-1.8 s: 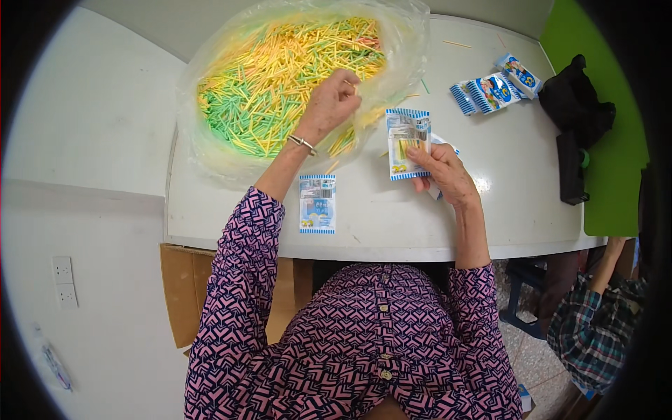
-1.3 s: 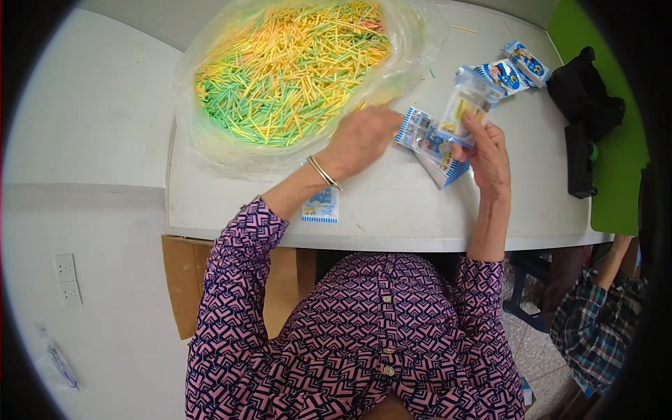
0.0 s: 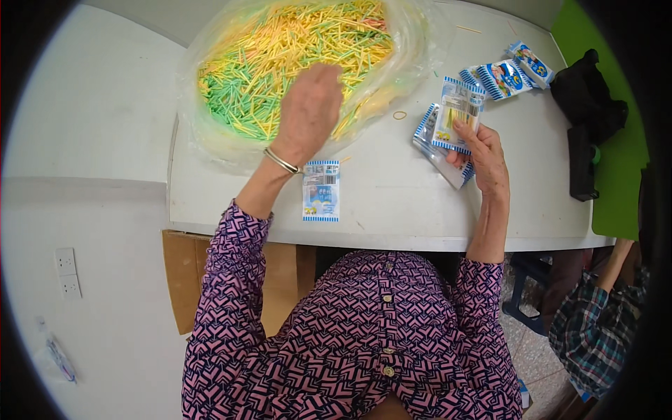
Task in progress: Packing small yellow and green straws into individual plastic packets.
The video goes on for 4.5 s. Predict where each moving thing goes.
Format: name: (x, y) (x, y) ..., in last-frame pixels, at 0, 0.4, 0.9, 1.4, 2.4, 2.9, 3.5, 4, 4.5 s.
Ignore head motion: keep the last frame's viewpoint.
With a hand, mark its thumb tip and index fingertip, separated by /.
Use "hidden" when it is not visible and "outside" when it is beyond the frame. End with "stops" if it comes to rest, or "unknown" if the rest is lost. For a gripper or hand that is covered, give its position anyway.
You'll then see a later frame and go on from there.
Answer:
blue and white plastic packet: (458, 115) (395, 95) (376, 110) (365, 124) (359, 143) (365, 145) (360, 158) (351, 178) (308, 188)
small pinch of yellow straws: hidden hidden hidden (303, 70) (339, 112) (352, 103) hidden hidden hidden
left hand: (333, 88)/(336, 70) (359, 133)/(365, 126) (313, 95)/(316, 91) (302, 78)/(304, 73) (334, 112)/(340, 105) (347, 104)/(361, 88) (351, 118)/(352, 112) (354, 152)/(365, 121) (306, 178)/(308, 160)
right hand: (458, 119)/(448, 131) (399, 104)/(390, 116) (379, 116)/(375, 131) (368, 129)/(369, 146) (362, 148)/(363, 160) (363, 153)/(363, 165) (359, 162)/(363, 173) (347, 179)/(361, 186) (313, 196)/(313, 193)

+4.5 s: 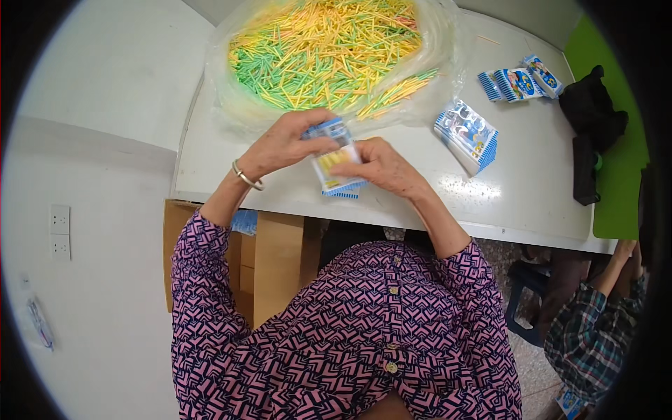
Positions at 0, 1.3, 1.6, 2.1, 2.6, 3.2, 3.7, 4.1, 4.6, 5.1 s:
blue and white plastic packet: (335, 155) (280, 165) stops
blue and white plastic packet: (342, 192) (368, 151) (367, 151) (408, 114) (410, 116) (408, 116) (402, 118) (402, 101) (343, 42) (353, 41)
left hand: (333, 146)/(337, 131) (352, 136)/(355, 129) (352, 134)/(353, 126) (332, 182)/(341, 171) (279, 91)/(282, 84) (280, 83)/(283, 76) (290, 76)/(292, 67) (285, 64)/(280, 60) (308, 37)/(318, 37) (319, 41)/(323, 41)
right hand: (338, 165)/(337, 164) (370, 145)/(368, 142) (370, 144)/(371, 150) (416, 115)/(419, 133) (417, 116)/(420, 135) (415, 117)/(416, 132) (410, 116)/(407, 130) (407, 102)/(404, 116) (350, 44)/(345, 41) (349, 44)/(344, 39)

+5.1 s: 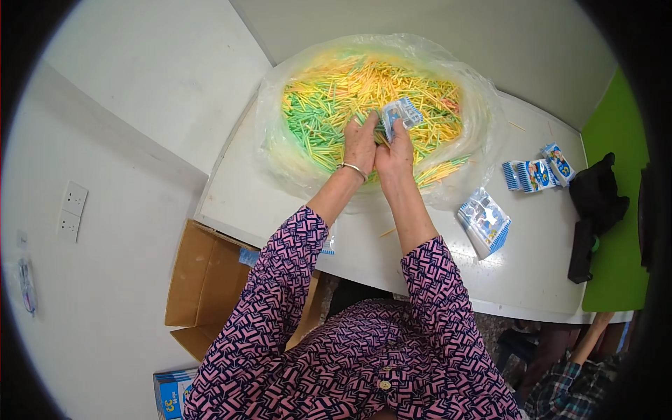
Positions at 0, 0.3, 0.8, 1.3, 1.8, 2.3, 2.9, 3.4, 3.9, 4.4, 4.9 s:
blue and white plastic packet: (401, 117) (399, 113) (394, 154) (402, 169) (404, 184) (407, 187) (403, 185) (398, 170) (401, 172) (408, 159) (405, 168)
bunch of green and yellow straws: (372, 124) (361, 109) (351, 110) (379, 128) (385, 141) (388, 150) (389, 152) (392, 169) (398, 176) (404, 163) (401, 171)
left hand: (373, 111)/(376, 111) (360, 96)/(368, 108) (344, 87)/(353, 94) (377, 104)/(391, 116) (387, 120)/(397, 129) (393, 135)/(398, 139) (399, 142)/(403, 148) (390, 120)/(400, 119) (401, 124)/(402, 110) (403, 141)/(403, 125) (406, 158)/(405, 135)
right hand: (396, 118)/(392, 111) (401, 113)/(397, 107) (399, 153)/(393, 155) (407, 170)/(399, 174) (408, 183)/(402, 188) (409, 185)/(401, 187) (406, 184)/(396, 186) (401, 169)/(390, 166) (407, 170)/(395, 166) (416, 156)/(405, 147) (403, 177)/(394, 170)

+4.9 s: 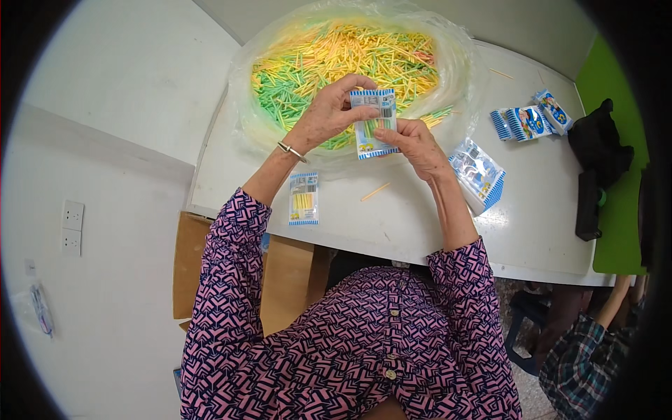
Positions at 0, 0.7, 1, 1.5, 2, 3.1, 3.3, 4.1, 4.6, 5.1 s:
blue and white plastic packet: (375, 124) (364, 155) (308, 182) (293, 199) stops
blue and white plastic packet: (477, 171) (477, 171) (477, 171) (474, 169) (467, 166) (439, 203) (435, 191) (425, 136) (379, 34) (411, 81)
large clear bag of straws: (350, 83) (350, 83) (350, 83) (350, 83) (350, 83) (350, 83) (350, 83) (347, 85) (347, 79) (336, 83)
bunch of green and yellow straws: (374, 128) (363, 159) (310, 185) (295, 205) stops
left hand: (377, 113)/(375, 90) (374, 141)/(375, 127) (323, 170)/(325, 161) (332, 166)/(331, 148) (423, 151)/(421, 137) (428, 184)/(429, 179) (416, 158)/(414, 148) (390, 134)/(385, 118) (351, 63)/(352, 55) (340, 50)/(341, 38)
right hand: (377, 134)/(369, 129) (367, 162)/(363, 163) (426, 163)/(436, 141) (488, 164)/(492, 158) (485, 159)/(489, 155) (445, 197)/(451, 195) (443, 189)/(449, 186) (435, 124)/(438, 129) (393, 22)/(405, 28) (420, 68)/(427, 65)

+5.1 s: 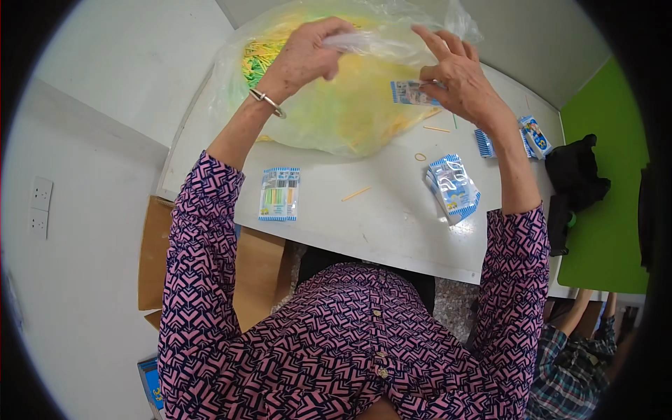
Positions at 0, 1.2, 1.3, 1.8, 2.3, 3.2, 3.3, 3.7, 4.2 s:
blue and white plastic packet: (416, 93) (419, 158) (419, 155) (433, 140) (394, 157) (388, 153) (387, 152) (387, 150) (395, 141)
left hand: (356, 51)/(357, 39) (352, 156)/(370, 134) (348, 184)/(365, 160) (325, 157)/(330, 149) (299, 160)/(307, 152) (255, 141)/(256, 135) (269, 125)/(269, 119) (277, 118)/(277, 115) (287, 115)/(290, 110)
right hand: (424, 82)/(432, 80) (419, 143)/(419, 141) (418, 142)/(419, 139) (436, 135)/(431, 128) (396, 152)/(404, 155) (392, 145)/(394, 142) (392, 144)/(395, 142) (391, 142)/(392, 139) (401, 136)/(406, 143)

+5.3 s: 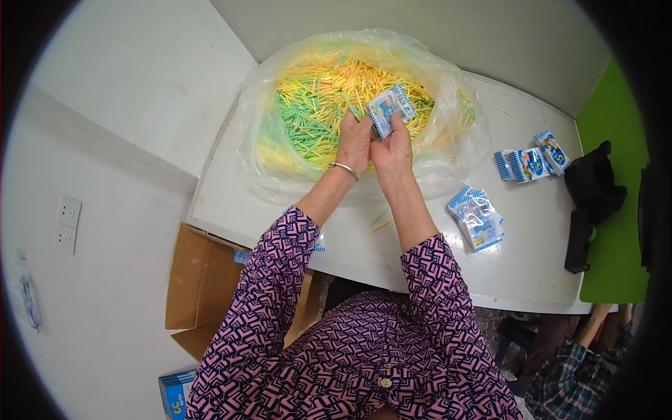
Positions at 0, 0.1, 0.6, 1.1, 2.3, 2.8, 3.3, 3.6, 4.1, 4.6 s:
blue and white plastic packet: (391, 110) (389, 110) (387, 114) (382, 158) (423, 172) (428, 196) (420, 201) (405, 212) (402, 216) (385, 224)
bunch of green and yellow straws: (355, 110) (353, 112) (336, 107) (350, 99) (424, 176) (428, 205) (421, 207) (407, 219) (403, 221) (386, 229)
few loose yellow and green straws: (379, 225) (379, 225) (379, 225) (379, 225) (379, 225) (381, 199) (382, 163) (409, 179) (404, 191) hidden
left hand: (374, 110)/(376, 106) (374, 111)/(375, 107) (334, 87)/(346, 95) (355, 83)/(373, 98) (388, 190)/(388, 163) (379, 226)/(388, 214) (378, 172)/(383, 145) (404, 174)/(407, 157) (400, 189)/(403, 180) (384, 210)/(388, 201)
right hand: (394, 111)/(386, 102) (393, 110)/(386, 103) (388, 115)/(385, 114) (385, 158)/(380, 161) (419, 187)/(415, 185) (427, 214)/(421, 206) (422, 211)/(413, 210) (408, 223)/(399, 219) (405, 227)/(395, 222) (403, 238)/(401, 224)

